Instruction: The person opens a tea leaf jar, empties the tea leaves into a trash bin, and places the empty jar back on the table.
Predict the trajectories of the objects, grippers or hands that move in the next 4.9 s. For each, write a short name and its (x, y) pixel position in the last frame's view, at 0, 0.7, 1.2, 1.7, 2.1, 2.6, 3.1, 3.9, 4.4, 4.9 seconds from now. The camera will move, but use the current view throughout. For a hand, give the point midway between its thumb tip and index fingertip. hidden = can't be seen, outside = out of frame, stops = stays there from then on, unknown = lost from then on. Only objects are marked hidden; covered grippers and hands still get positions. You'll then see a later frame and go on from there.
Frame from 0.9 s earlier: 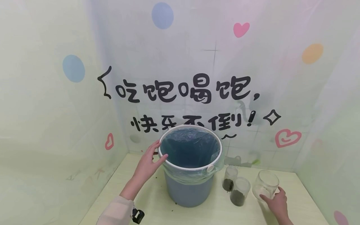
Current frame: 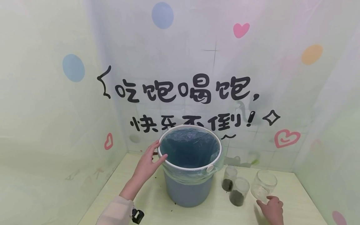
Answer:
right hand: (258, 200) (247, 196) (242, 195) (238, 195) stops

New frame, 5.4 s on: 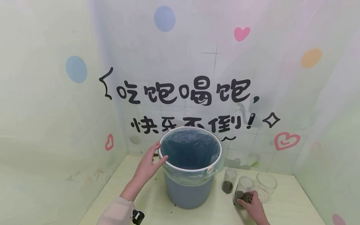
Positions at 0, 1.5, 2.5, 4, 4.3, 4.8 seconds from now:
tall clear jar of tea leaves: (244, 191) (246, 182) (247, 174) (246, 165) (245, 155) (242, 141)
clear round lid of the tall jar: (246, 182) (250, 172) (250, 163) (249, 153) (248, 143) (243, 127)
left hand: (160, 150) (159, 150) (159, 149) (160, 149) (160, 149) (166, 142)
right hand: (236, 196) (240, 183) (241, 175) (239, 164) (239, 155) (234, 143)

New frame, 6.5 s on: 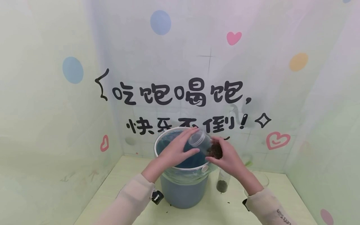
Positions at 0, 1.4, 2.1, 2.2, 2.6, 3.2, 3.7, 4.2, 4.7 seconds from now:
clear round lid of the tall jar: (196, 137) (188, 138) (184, 138) (184, 138) (184, 140) (184, 141) stops
left hand: (194, 139) (187, 136) (184, 136) (183, 137) (181, 138) stops

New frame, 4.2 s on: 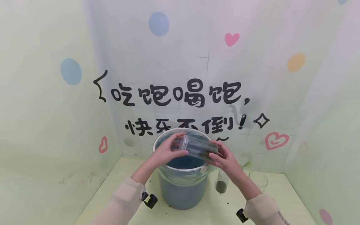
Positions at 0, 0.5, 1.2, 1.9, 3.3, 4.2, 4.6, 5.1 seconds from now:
clear round lid of the tall jar: (183, 143) (184, 143) (184, 144) (184, 145) (184, 145) (166, 144) (155, 146) (143, 147)
left hand: (182, 142) (181, 141) (180, 142) (180, 144) (180, 145) (163, 139) (152, 140) (141, 142)

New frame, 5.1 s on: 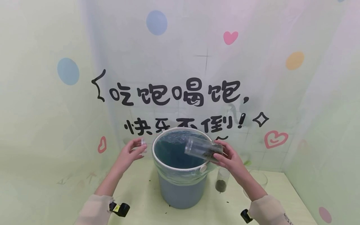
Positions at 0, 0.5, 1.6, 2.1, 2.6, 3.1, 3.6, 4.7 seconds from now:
clear round lid of the tall jar: (142, 147) (131, 152) (120, 204) (120, 204) (120, 204) (123, 202) (126, 200) (127, 200)
left hand: (140, 142) (129, 148) (114, 172) (110, 189) (109, 201) (114, 201) (116, 200) (118, 199)

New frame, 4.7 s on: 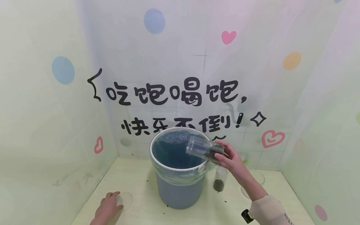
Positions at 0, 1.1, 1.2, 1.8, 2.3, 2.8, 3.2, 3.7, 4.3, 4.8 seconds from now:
left hand: (116, 200) (113, 166) (117, 162) (146, 152) (151, 151) stops

